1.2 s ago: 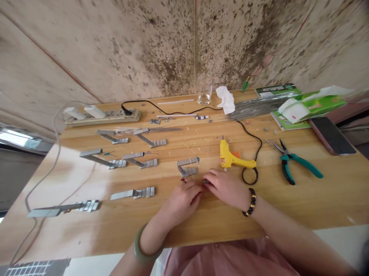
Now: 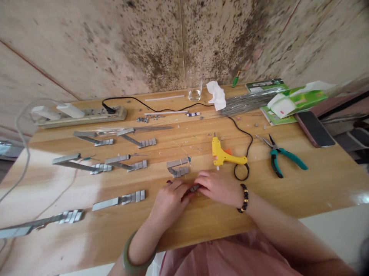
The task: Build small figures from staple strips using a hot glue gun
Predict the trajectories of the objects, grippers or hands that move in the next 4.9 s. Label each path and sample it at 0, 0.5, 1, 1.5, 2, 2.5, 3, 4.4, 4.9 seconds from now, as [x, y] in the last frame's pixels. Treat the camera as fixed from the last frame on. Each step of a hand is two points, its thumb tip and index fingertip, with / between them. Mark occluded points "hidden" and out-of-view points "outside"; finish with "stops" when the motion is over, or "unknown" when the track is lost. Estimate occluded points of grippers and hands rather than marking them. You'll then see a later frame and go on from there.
yellow hot glue gun: [222, 156] [222, 156] [222, 156] [222, 156] [222, 156] [222, 156] [222, 156] [232, 174] [222, 191]
right hand: [198, 190]/[196, 186] [198, 191]/[195, 187] [197, 191]/[196, 187] [197, 190]/[195, 187] [201, 187]/[196, 186] [199, 189]/[197, 188] [201, 189]/[195, 186] [236, 184]/[230, 175] [227, 200]/[228, 199]

